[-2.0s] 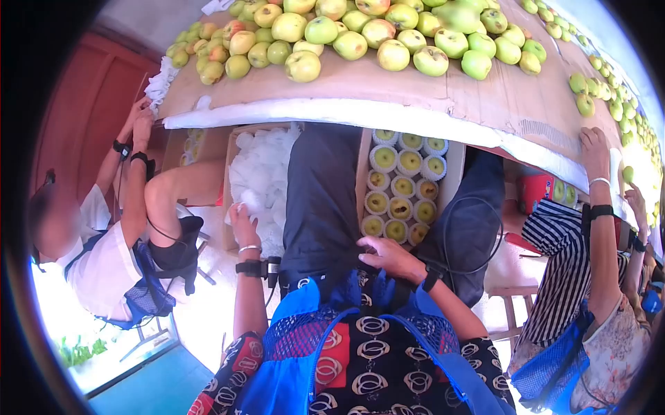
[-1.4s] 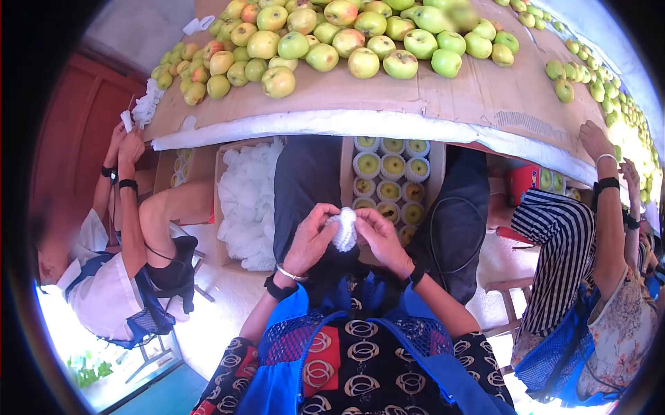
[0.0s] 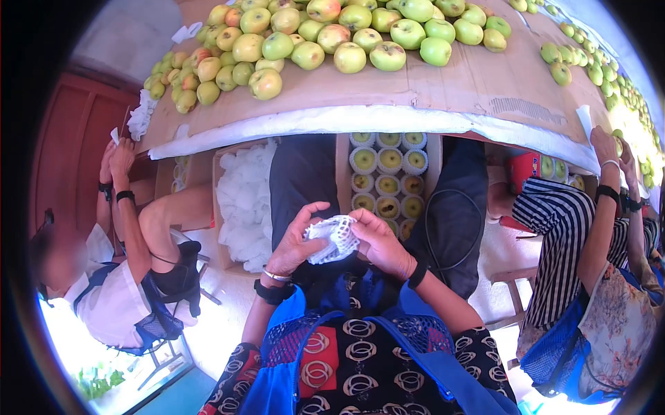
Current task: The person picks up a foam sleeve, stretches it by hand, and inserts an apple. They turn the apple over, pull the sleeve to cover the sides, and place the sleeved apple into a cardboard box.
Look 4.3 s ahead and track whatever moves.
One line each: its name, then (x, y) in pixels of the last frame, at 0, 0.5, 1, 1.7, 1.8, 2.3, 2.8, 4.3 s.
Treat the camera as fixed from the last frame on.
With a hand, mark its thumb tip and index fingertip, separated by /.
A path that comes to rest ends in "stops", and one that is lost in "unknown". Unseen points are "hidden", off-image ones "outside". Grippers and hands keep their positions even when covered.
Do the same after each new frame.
white foam net sleeve: (332, 240) (301, 218) (321, 234) (328, 209) (328, 205) (347, 225) (348, 232) (344, 219)
left hand: (328, 243)/(326, 208) (281, 218)/(289, 191) (285, 222)/(306, 206) (320, 225)/(311, 200) (323, 226)/(314, 202) (326, 234)/(326, 214) (352, 257)/(349, 189) (355, 227)/(349, 215)
right hand: (353, 226)/(346, 222) (348, 212)/(330, 215) (340, 229)/(334, 211) (367, 208)/(381, 177) (351, 222)/(373, 177) (360, 211)/(360, 199) (347, 235)/(346, 192) (327, 200)/(325, 183)

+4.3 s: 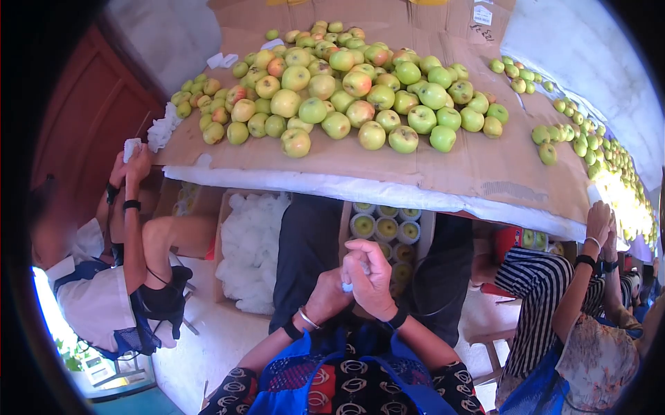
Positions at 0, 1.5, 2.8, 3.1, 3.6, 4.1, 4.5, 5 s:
white foam net sleeve: (355, 276) (353, 258) (349, 242) (320, 246) (318, 252) (341, 259) (351, 276) (351, 267)
green apple: (443, 138) (443, 138) (443, 138) (443, 138) (443, 138) (437, 190) (411, 251) (383, 257)
left hand: (360, 284)/(356, 273) (354, 266)/(353, 247) (371, 282)/(354, 239) (325, 250)/(329, 237) (325, 254)/(327, 242) (338, 261)/(334, 243) (344, 272)/(347, 256) (341, 263)/(333, 240)
right hand: (347, 259)/(348, 245) (383, 244)/(373, 236) (342, 269)/(355, 253) (382, 239)/(386, 223) (435, 148)/(454, 129) (458, 192)/(435, 180) (436, 249)/(403, 232) (404, 249)/(375, 243)

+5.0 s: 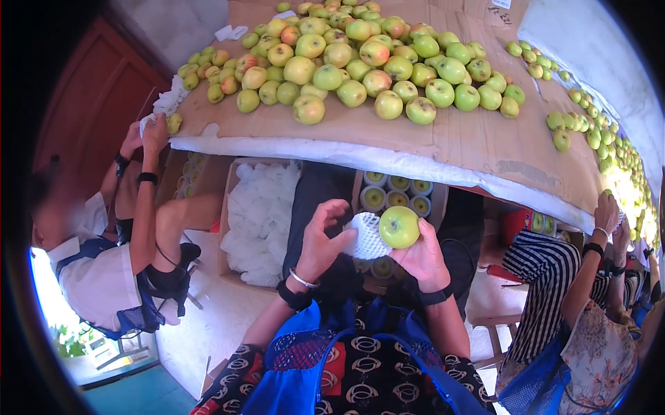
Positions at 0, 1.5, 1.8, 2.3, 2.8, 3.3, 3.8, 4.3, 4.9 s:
white foam net sleeve: (365, 237) (366, 224) (358, 203) (358, 204) (350, 210) (355, 216) (378, 216) (380, 215) (372, 231)
green apple: (399, 227) (381, 227) (360, 220) (358, 220) (351, 217) (354, 224) (379, 220) (383, 217) (367, 226)
left hand: (354, 232)/(347, 208) (373, 242)/(368, 232) (357, 230)/(339, 205) (353, 235)/(344, 209) (348, 231)/(336, 204) (356, 228)/(338, 206) (353, 232)/(352, 223) (376, 248)/(369, 241) (338, 196)/(358, 188)
right hand: (422, 219)/(391, 212) (373, 242)/(396, 205) (374, 236)/(381, 211) (380, 229)/(382, 222) (366, 241)/(365, 235) (355, 248)/(375, 208) (366, 237)/(399, 202) (377, 236)/(392, 204) (370, 240)/(374, 208)

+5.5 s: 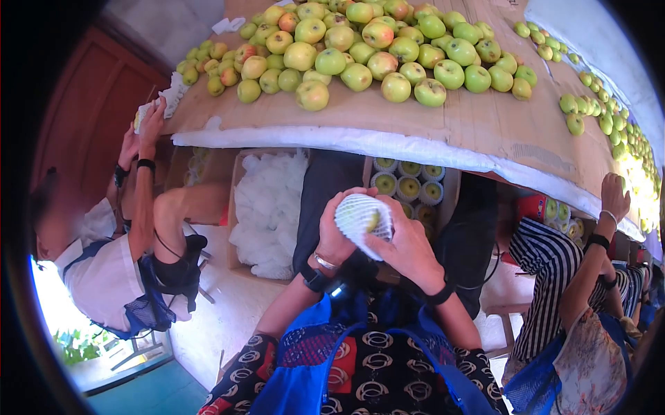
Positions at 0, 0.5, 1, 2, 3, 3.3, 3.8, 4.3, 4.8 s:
left hand: (339, 193)/(363, 188) (335, 195)/(355, 189) (333, 192)/(356, 188) (329, 195)/(352, 191) (344, 198)/(370, 197) (340, 195)/(365, 193) (340, 198)/(356, 199) (354, 206)/(362, 205) (357, 208)/(369, 211)
right hand: (369, 238)/(383, 201) (372, 237)/(379, 216) (362, 231)/(374, 207) (346, 242)/(366, 194) (357, 245)/(372, 195) (357, 246)/(375, 192) (377, 230)/(378, 215) (369, 232)/(377, 204) (361, 240)/(368, 209)

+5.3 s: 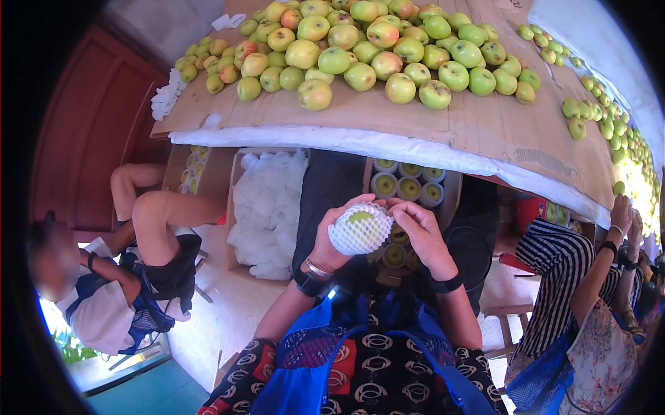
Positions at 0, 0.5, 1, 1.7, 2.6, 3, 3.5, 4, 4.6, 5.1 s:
white foam net sleeve: (359, 231) (359, 225) (356, 220) (366, 224) (370, 218) (375, 224) (382, 222) (373, 195) (375, 176) (387, 180)
green apple: (359, 226) (357, 224) (361, 214) (372, 221) (369, 218) (376, 225) (383, 223) (373, 196) (376, 177) (388, 181)
left hand: (345, 206)/(370, 194) (342, 204)/(363, 204) (338, 200)/(362, 197) (347, 204)/(365, 196) (357, 204)/(371, 197) (366, 211)/(374, 200) (369, 215)/(378, 201) (360, 191)/(371, 178) (364, 172)/(371, 158) (377, 177)/(388, 164)
right hand: (394, 214)/(387, 213) (378, 240)/(383, 222) (372, 237)/(376, 228) (352, 248)/(389, 191) (375, 236)/(404, 184) (393, 207)/(380, 198) (394, 198)/(376, 189) (411, 172)/(403, 150) (386, 180)/(382, 172) (394, 182)/(395, 167)

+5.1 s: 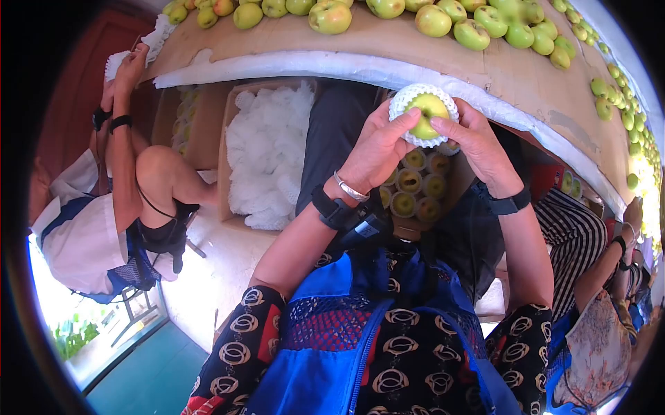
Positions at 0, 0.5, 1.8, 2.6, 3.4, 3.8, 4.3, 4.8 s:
white foam net sleeve: (424, 115) (423, 146) (424, 159) (389, 157) stops
green apple: (425, 116) (424, 148) (424, 159) (389, 157) stops
left hand: (415, 108)/(424, 96) (404, 139)/(412, 133) (427, 158)/(425, 142) (297, 101)/(294, 90) (305, 101)/(301, 90) (307, 103)/(303, 89) (308, 103)/(306, 89) (310, 105)/(310, 90)
right hand: (435, 117)/(430, 102) (430, 150)/(428, 141) (434, 161)/(423, 147) (389, 158)/(399, 153) (388, 155)/(398, 150) (388, 153)/(394, 152) (390, 149)/(401, 147) (389, 153)/(396, 151)

